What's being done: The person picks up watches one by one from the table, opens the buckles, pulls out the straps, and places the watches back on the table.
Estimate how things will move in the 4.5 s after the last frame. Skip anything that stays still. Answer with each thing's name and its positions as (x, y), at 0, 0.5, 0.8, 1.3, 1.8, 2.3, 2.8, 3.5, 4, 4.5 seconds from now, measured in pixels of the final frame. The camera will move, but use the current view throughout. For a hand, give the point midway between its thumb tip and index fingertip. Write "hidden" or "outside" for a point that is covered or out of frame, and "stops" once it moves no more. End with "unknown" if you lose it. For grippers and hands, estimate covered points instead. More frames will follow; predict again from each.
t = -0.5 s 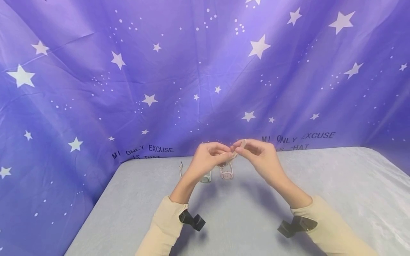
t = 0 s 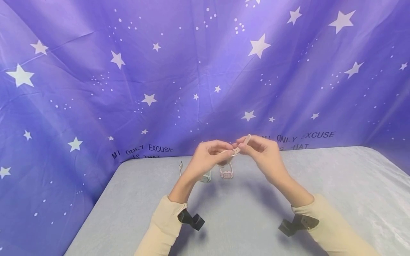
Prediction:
beige wristwatch: (231, 155) (230, 155) (230, 154) (229, 155) (228, 155) (230, 154) (229, 152) (242, 151) (250, 161) (249, 168)
left hand: (236, 153) (234, 149) (233, 148) (233, 149) (229, 144) (229, 143) (222, 137) (231, 140) (244, 153) (243, 160)
right hand: (242, 145) (241, 145) (239, 152) (240, 154) (240, 159) (238, 154) (242, 153) (255, 139) (260, 148) (258, 157)

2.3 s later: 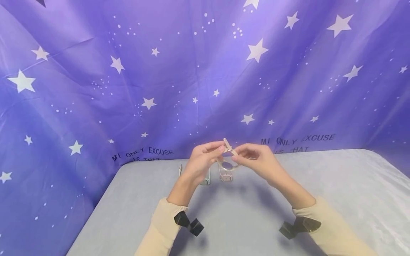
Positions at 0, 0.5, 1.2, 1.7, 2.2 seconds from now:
beige wristwatch: (229, 157) (228, 155) (241, 154) (249, 164) (249, 171)
left hand: (228, 147) (221, 140) (230, 143) (243, 156) (243, 162)
right hand: (236, 158) (241, 156) (254, 142) (259, 151) (257, 160)

